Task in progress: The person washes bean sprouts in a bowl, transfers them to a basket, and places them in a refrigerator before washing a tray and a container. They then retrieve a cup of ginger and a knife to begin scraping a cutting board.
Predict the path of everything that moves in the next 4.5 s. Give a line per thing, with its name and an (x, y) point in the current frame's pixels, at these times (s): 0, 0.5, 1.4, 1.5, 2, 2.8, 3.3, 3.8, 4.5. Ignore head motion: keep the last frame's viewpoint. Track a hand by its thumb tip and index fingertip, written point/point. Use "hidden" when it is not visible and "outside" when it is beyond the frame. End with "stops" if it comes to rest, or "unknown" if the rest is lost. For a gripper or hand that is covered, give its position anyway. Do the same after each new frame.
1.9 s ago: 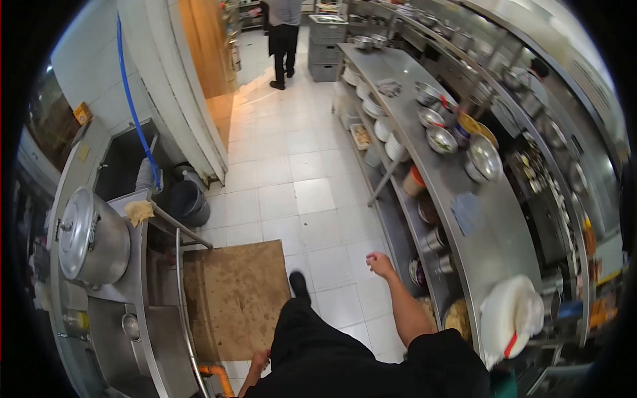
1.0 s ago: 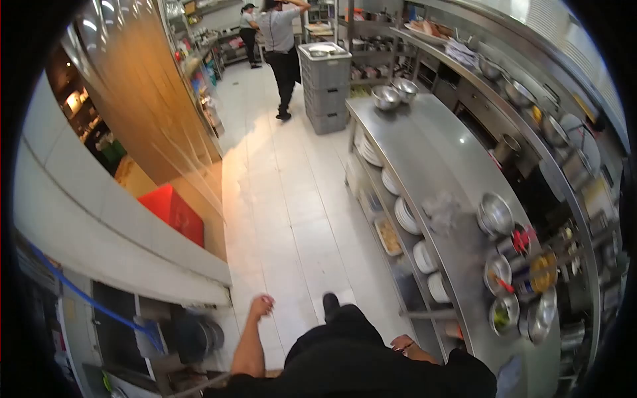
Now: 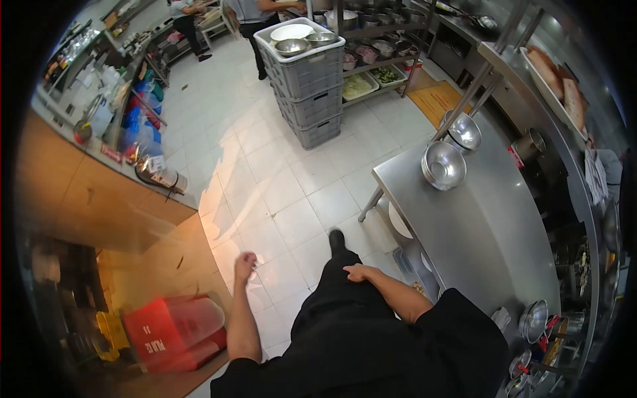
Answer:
white mug with ginger slices: hidden hidden (438, 172) (438, 177) (437, 158) (377, 10) outside outside outside
left hand: (254, 258)/(256, 257) (274, 223)/(276, 221) (329, 89)/(326, 93) (324, 93)/(320, 97) (347, 78)/(344, 82) (345, 39)/(346, 39) stops
right hand: (348, 278)/(345, 269) (330, 153)/(329, 154) (429, 167)/(427, 173) (430, 173)/(428, 177) (428, 155)/(427, 156) (378, 6)/(390, 13) outside stops

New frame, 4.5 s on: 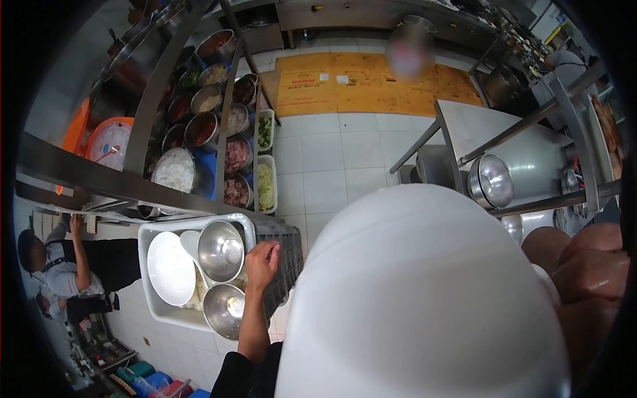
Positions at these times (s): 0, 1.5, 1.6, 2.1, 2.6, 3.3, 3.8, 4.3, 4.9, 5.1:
white mug with ginger slices: (423, 298) (437, 320) (441, 319) (443, 309) (450, 304) (438, 315) (458, 296) (463, 287) (335, 195) (348, 169)
right hand: (409, 324)/(453, 278) (392, 365)/(442, 311) (395, 364)/(444, 309) (397, 370)/(443, 305) (391, 379)/(437, 314) (385, 391)/(432, 319) (378, 396)/(421, 323) outside/(414, 322) (384, 215)/(381, 177) (360, 192)/(362, 185)

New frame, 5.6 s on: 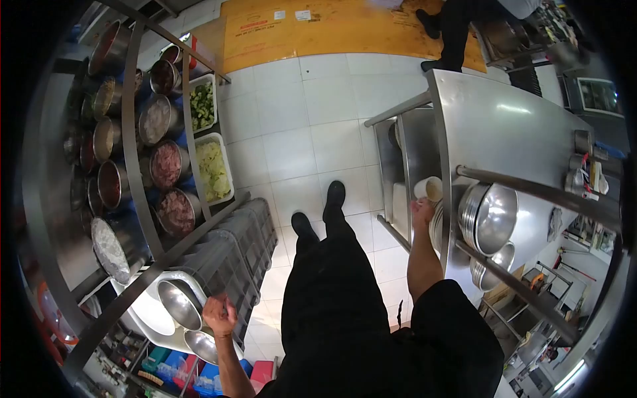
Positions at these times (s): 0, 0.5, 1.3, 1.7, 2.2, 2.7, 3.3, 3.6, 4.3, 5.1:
white mug with ginger slices: (429, 190) (435, 178) hidden hidden hidden hidden hidden hidden hidden hidden
small steel pot: hidden hidden hidden hidden hidden hidden (604, 157) (604, 157) (604, 157) (604, 171)
left hand: (227, 301)/(225, 297) (227, 302)/(225, 297) (228, 307)/(226, 303) (378, 324)/(378, 318) (451, 300)/(447, 297) (496, 273)/(494, 270) (542, 256)/(542, 255) (541, 249)/(539, 249) (608, 183)/(608, 181) (603, 178)/(604, 175)
right hand: (422, 198)/(420, 197) (429, 181)/(430, 182) (389, 322)/(387, 320) (413, 340)/(412, 336) (449, 339)/(448, 336) (487, 328)/(486, 326) (519, 299)/(518, 297) (556, 277)/(555, 275) (560, 254)/(559, 254) (594, 213)/(593, 212)

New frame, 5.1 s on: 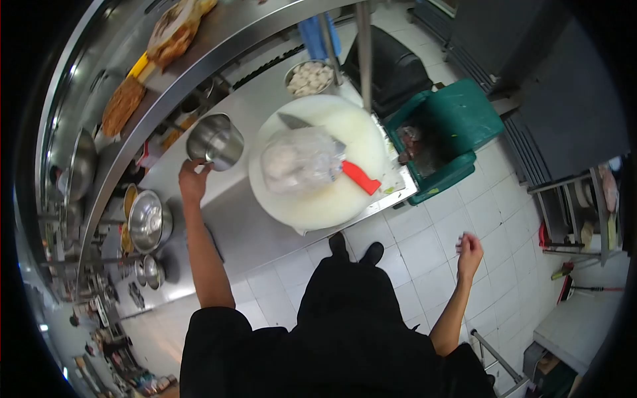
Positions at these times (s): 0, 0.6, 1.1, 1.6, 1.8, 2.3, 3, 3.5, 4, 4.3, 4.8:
small steel pot: (215, 142) (230, 165) stops
clear plastic bag of white food: (301, 161) (301, 161) (263, 159) (242, 163) (229, 162) (239, 139) (250, 117) stops
red-handled chef's knife: (344, 166) (344, 166) (378, 142) (375, 147) (376, 161) (371, 172) (390, 165) (382, 183) (359, 192) (377, 166) (350, 184)
left hand: (212, 167)/(205, 160) (257, 172)/(255, 160) (297, 173)/(292, 145) (233, 150)/(237, 139) (206, 139)/(211, 129) (201, 95)/(204, 94) (205, 201)/(205, 198) (198, 236)/(189, 241) (202, 230)/(188, 237) (203, 230)/(188, 237) unknown
right hand: (464, 238)/(463, 235) (346, 184)/(343, 168) (416, 182)/(416, 163) (404, 189)/(406, 169) (406, 201)/(403, 189) (396, 203)/(392, 202) (428, 192)/(431, 181) (412, 215)/(420, 207) (394, 222)/(399, 214) (405, 199)/(411, 196) (393, 201)/(396, 195)

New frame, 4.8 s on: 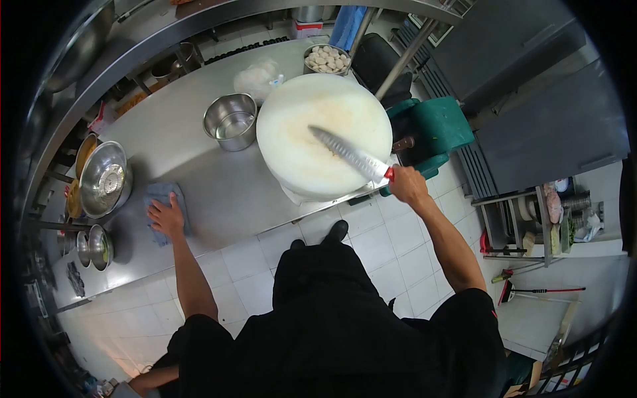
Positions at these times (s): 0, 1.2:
red-handled chef's knife: (358, 158) (364, 173)
right hand: (400, 176)/(400, 172) (401, 200)/(403, 196)

